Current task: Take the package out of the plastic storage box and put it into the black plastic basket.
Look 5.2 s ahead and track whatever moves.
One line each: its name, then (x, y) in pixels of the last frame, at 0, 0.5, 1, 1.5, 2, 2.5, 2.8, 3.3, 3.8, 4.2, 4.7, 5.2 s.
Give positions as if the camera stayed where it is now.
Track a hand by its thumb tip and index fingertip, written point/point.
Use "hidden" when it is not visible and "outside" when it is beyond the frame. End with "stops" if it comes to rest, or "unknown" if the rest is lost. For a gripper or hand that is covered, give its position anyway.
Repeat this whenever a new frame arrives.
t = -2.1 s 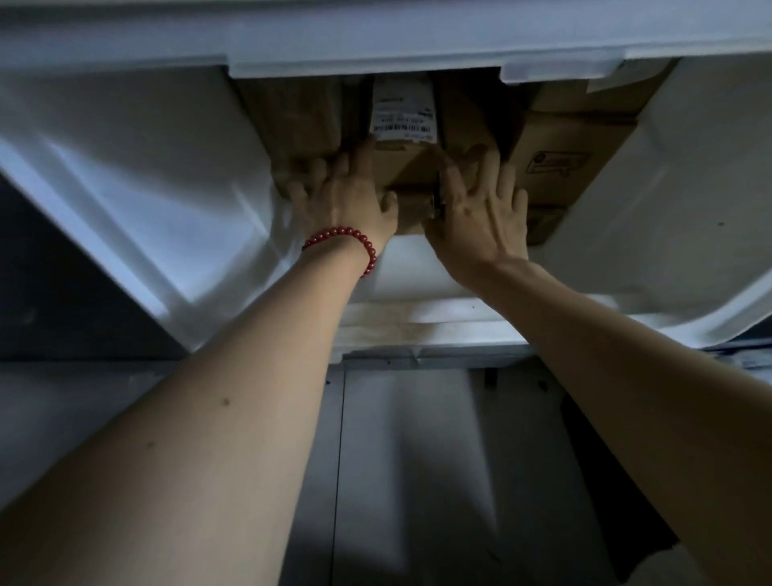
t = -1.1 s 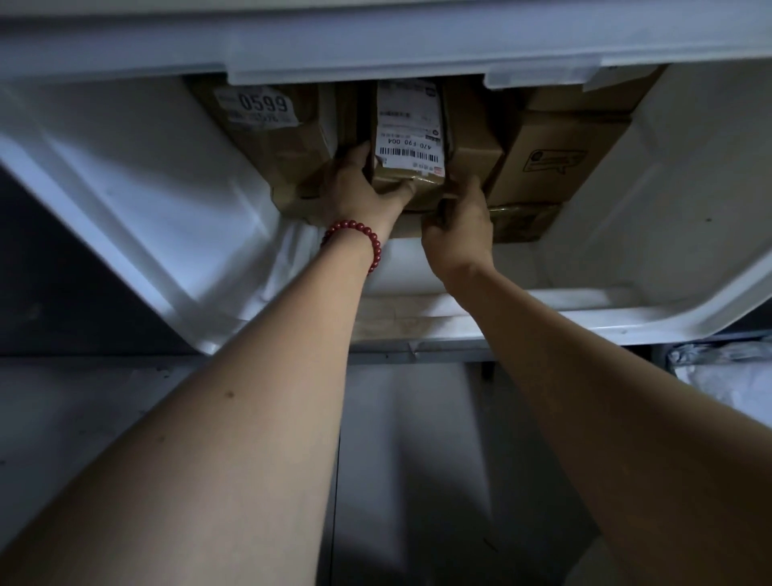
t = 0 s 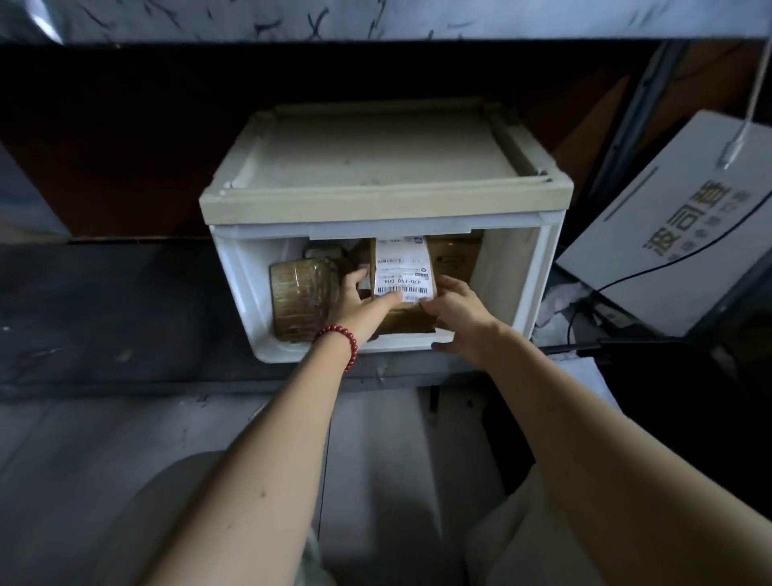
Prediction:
small cardboard box with white shipping label: (403, 280) (392, 323) (377, 339) (367, 342) (385, 340) (376, 335) (375, 339) (375, 344) (397, 297) (599, 343) outside outside
left hand: (400, 289)/(367, 266) (386, 356)/(357, 315) (363, 389)/(337, 330) (359, 357)/(337, 337) (353, 326)/(357, 334) (386, 351)/(340, 327) (362, 327)/(338, 335) (361, 335)/(337, 315) (439, 290)/(358, 248) (638, 348)/(575, 238) outside/(741, 392) outside/(742, 433)
right hand: (419, 303)/(437, 278) (401, 373)/(406, 342) (396, 358)/(404, 333) (387, 350)/(393, 324) (423, 316)/(404, 315) (418, 312)/(394, 330) (410, 317)/(396, 335) (407, 328)/(400, 328) (439, 293)/(417, 278) (626, 362)/(598, 385) outside outside

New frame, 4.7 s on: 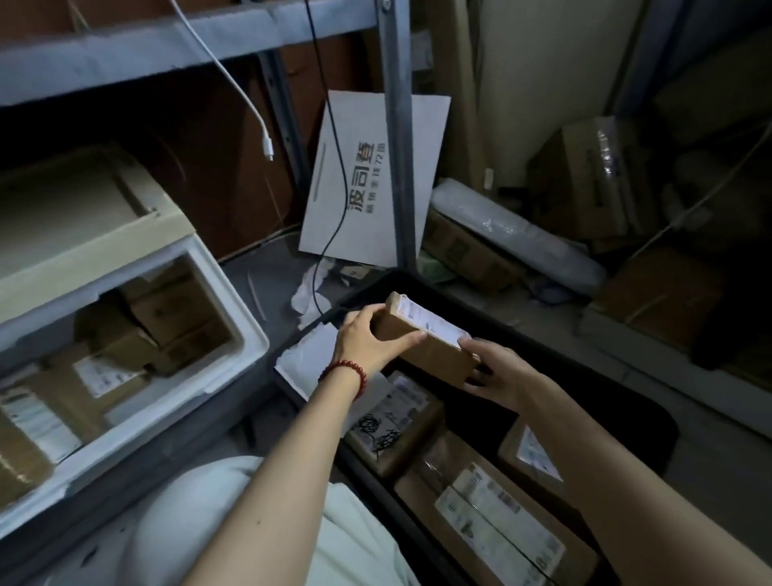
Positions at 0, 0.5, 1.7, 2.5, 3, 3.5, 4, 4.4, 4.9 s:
small cardboard box with white shipping label: (428, 338) (467, 356) (472, 415) hidden hidden hidden hidden hidden hidden
tape-wrapped brown parcel with blue-marked label: (17, 465) (17, 465) (17, 465) (17, 465) (17, 465) (2, 445) (11, 430) (42, 420) (55, 442)
left hand: (422, 330)/(387, 302) (457, 344)/(431, 317) (437, 357)/(425, 340) (45, 429)/(30, 400) outside outside (8, 420)/outside (20, 410)/outside outside
right hand: (454, 342)/(455, 344) (487, 362)/(508, 354) (474, 386)/(484, 381) (96, 372)/(134, 334) (11, 448)/(59, 392) (42, 427)/(51, 385) (65, 411)/(77, 374) (67, 390)/(113, 347) (42, 425)/(62, 453)

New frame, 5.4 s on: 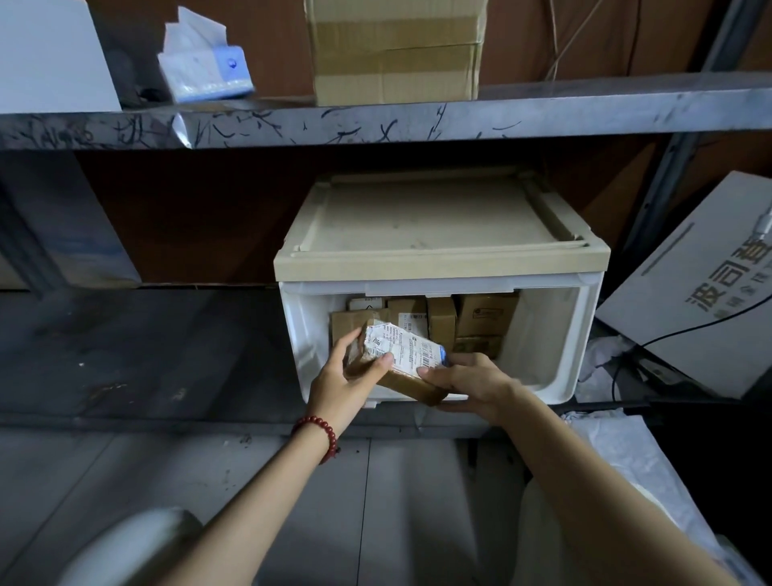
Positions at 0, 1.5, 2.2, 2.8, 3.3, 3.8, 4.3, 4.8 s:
tape-wrapped brown parcel with blue-marked label: (399, 360) (392, 346) (386, 352) (601, 408) outside outside outside outside
left hand: (391, 355)/(367, 327) (386, 356)/(345, 323) (369, 348)/(346, 344) (571, 404)/(539, 355) outside outside outside outside/(752, 456)
right hand: (415, 374)/(427, 367) (416, 364)/(435, 346) (420, 338)/(426, 333) (615, 417)/(619, 401) outside outside outside outside

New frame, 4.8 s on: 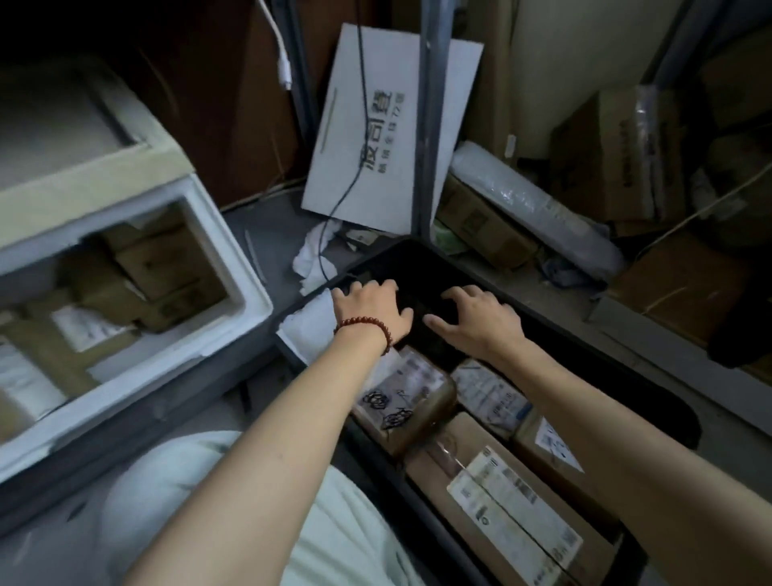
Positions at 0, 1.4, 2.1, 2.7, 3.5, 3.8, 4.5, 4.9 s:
thick cardboard box with large white label: (19, 389) (19, 389) (7, 377) (48, 359) (67, 398) (21, 403) (12, 410) (10, 410)
left hand: (410, 304)/(392, 284) outside (4, 379)/outside (33, 366)/outside outside outside outside outside
right hand: (423, 313)/(444, 288) (22, 369)/(39, 330) (56, 374)/(37, 348) (50, 374)/(75, 335) (28, 367)/(45, 349) outside outside outside

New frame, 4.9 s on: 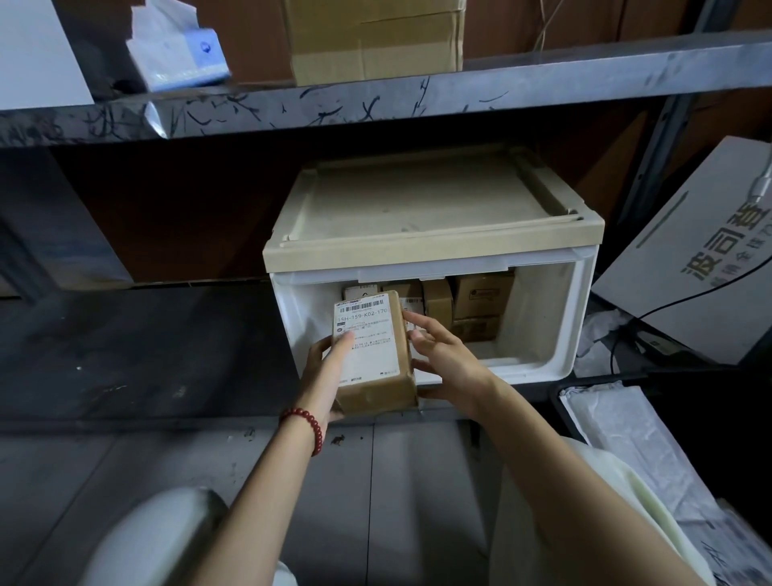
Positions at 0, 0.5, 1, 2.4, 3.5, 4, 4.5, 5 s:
thick cardboard box with large white label: (374, 353) (380, 358) (385, 348) (702, 384) outside outside outside outside
left hand: (351, 330)/(350, 337) (345, 317)/(358, 337) (357, 326)/(363, 338) (644, 371)/(614, 346) outside outside (633, 384)/(599, 347) (413, 361)/(390, 326)
right hand: (412, 331)/(398, 314) (418, 332)/(413, 338) (424, 317)/(411, 337) (697, 388)/(682, 369) outside outside (679, 405)/(682, 371) (452, 334)/(462, 305)

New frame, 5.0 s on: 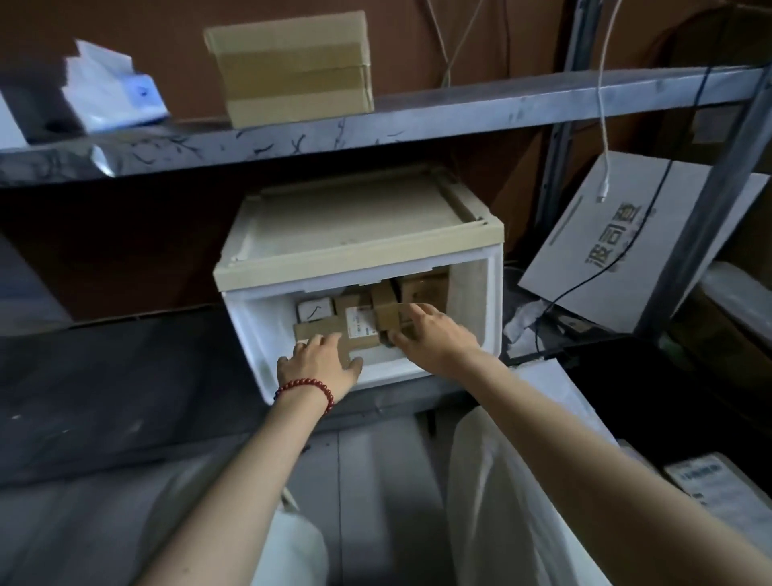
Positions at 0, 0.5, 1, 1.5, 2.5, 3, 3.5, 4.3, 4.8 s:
flat cardboard mailer box with small labels: (321, 336) (321, 336) (321, 336) (327, 347) (350, 340) (352, 370) (353, 348) (353, 347) (376, 349)
left hand: (359, 355)/(338, 328) (326, 358)/(309, 329) (331, 338)/(316, 316) (330, 334)/(312, 316) (359, 310)/(338, 292) (318, 336)/(305, 334) (314, 360)/(300, 348) (343, 363)/(317, 349) (343, 342)/(334, 344)
right hand: (388, 326)/(397, 302) (384, 336)/(388, 319) (360, 331)/(362, 314) (345, 338)/(352, 322) (371, 322)/(380, 313) (371, 374)/(380, 370) (384, 339)/(389, 312) (366, 331)/(372, 340) (388, 330)/(416, 322)

